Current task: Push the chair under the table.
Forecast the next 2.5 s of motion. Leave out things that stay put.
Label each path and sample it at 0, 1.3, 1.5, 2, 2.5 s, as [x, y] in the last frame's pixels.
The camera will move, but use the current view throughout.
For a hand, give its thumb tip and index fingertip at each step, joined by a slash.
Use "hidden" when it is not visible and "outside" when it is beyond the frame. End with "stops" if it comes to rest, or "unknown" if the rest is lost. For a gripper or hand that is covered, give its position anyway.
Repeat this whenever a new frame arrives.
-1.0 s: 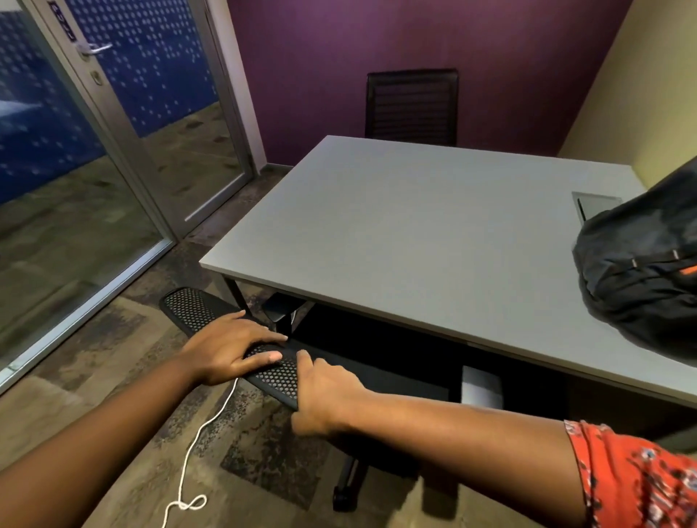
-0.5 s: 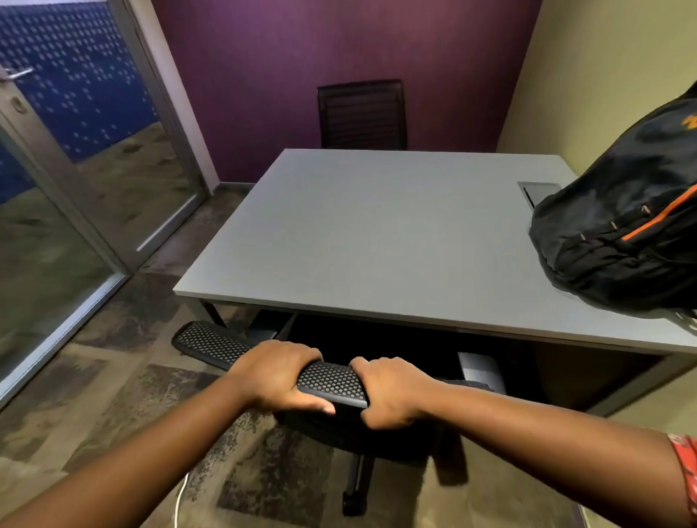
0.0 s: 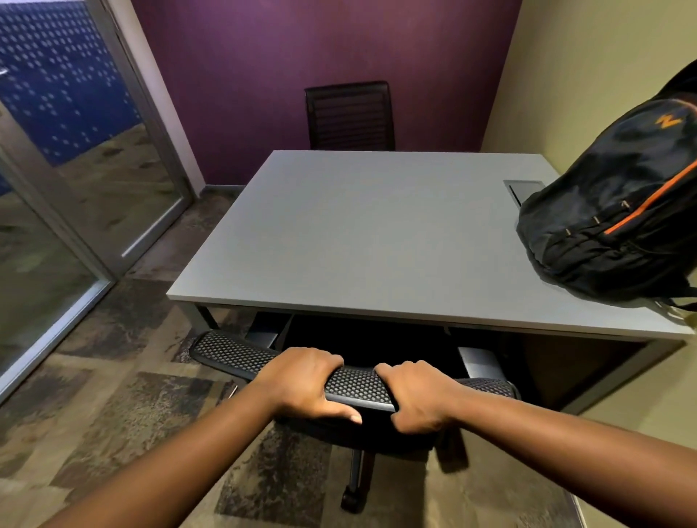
black mesh-back office chair: [359, 394] [403, 352] [403, 349] [398, 346] [397, 343]
left hand: [361, 426]/[338, 375] [413, 327]/[417, 307] [409, 321]/[411, 298] [406, 312]/[400, 294] [404, 310]/[400, 290]
right hand: [389, 410]/[377, 379] [443, 310]/[429, 308] [435, 304]/[423, 301] [413, 307]/[416, 295] [408, 304]/[415, 293]

